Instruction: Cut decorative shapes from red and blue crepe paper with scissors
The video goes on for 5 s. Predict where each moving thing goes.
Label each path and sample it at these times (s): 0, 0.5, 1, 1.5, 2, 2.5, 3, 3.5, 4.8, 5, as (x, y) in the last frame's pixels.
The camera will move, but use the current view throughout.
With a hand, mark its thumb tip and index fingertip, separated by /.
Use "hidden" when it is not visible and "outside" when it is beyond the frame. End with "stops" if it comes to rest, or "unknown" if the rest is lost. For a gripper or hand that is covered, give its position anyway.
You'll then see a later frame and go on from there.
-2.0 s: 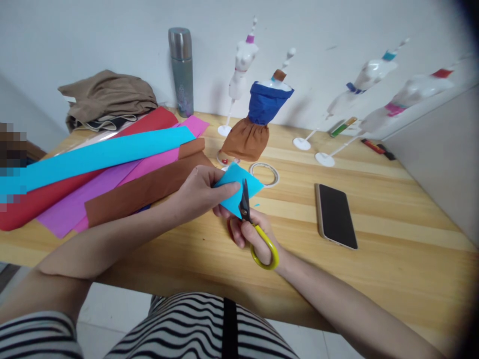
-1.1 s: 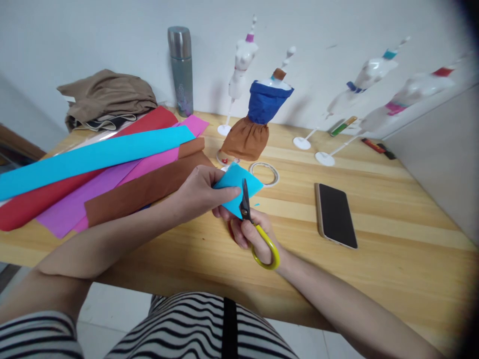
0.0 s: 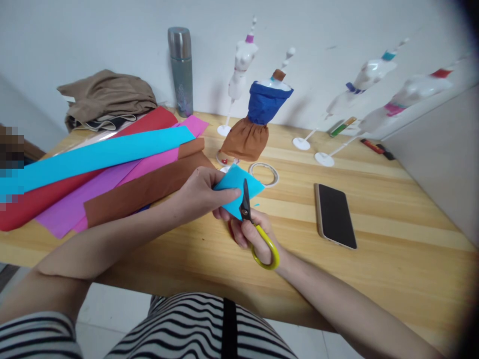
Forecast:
left hand: (243, 195)/(236, 205) (242, 195)/(237, 205) (243, 196)/(237, 206) (244, 196)/(236, 206) (247, 195)/(237, 206) (249, 193)/(237, 205) (246, 192)/(235, 206) (246, 191)/(235, 207) (248, 187)/(233, 200) (245, 184)/(235, 192)
right hand: (241, 223)/(229, 226) (241, 224)/(228, 225) (242, 222)/(230, 226) (242, 223)/(231, 230) (243, 222)/(231, 228) (244, 221)/(231, 225) (242, 220)/(238, 235) (243, 220)/(231, 228) (241, 220)/(230, 227) (242, 220)/(227, 223)

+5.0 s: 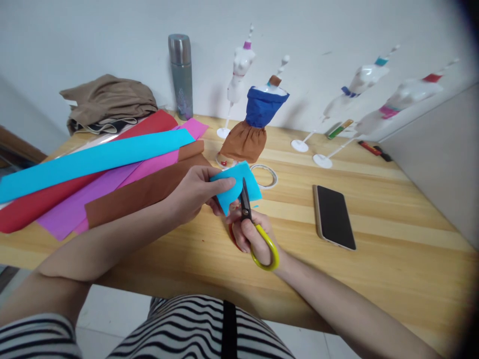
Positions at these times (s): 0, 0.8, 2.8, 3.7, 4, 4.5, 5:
small light blue crepe paper piece: (237, 185) (225, 175) (234, 188) (224, 172) (226, 175) (232, 184) (234, 188)
scissors with yellow and red handles: (253, 223) (252, 222) (282, 204) (249, 215) stops
left hand: (243, 185)/(234, 194) (228, 172)/(217, 183) (244, 193)/(237, 199) (231, 174)/(227, 182) (235, 178)/(230, 186) (239, 186)/(233, 199) (249, 192)/(236, 206)
right hand: (241, 221)/(226, 224) (240, 225)/(226, 223) (259, 201)/(259, 186) (235, 215)/(228, 212) (236, 213)/(227, 211) (239, 211)/(227, 215) (241, 210)/(233, 218)

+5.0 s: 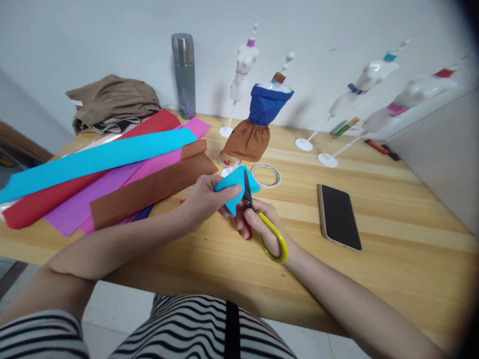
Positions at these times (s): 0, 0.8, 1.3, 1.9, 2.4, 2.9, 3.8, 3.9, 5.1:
right hand: (244, 209)/(236, 217) (245, 209)/(241, 223) (247, 209)/(241, 221) (247, 208)/(242, 224) (247, 210)/(233, 215) (248, 209)/(239, 218) (245, 211)/(245, 229) stops

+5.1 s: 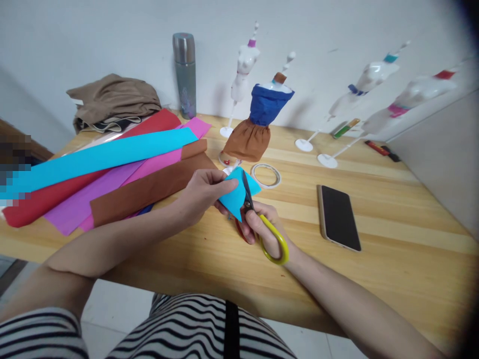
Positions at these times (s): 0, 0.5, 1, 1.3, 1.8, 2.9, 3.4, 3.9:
small light blue crepe paper piece: (238, 190) (238, 191) (238, 190) (240, 188) (239, 186) (229, 178) (225, 169) (240, 194)
left hand: (251, 186)/(234, 196) (252, 185)/(234, 196) (254, 184)/(235, 196) (252, 189)/(239, 200) (249, 185)/(235, 198) (237, 172)/(229, 186) (232, 160)/(223, 173) (252, 189)/(237, 199)
right hand: (246, 211)/(246, 229) (246, 210)/(246, 229) (246, 210)/(248, 230) (247, 208)/(243, 224) (247, 208)/(237, 221) (243, 213)/(229, 219) (243, 215)/(230, 217) unknown

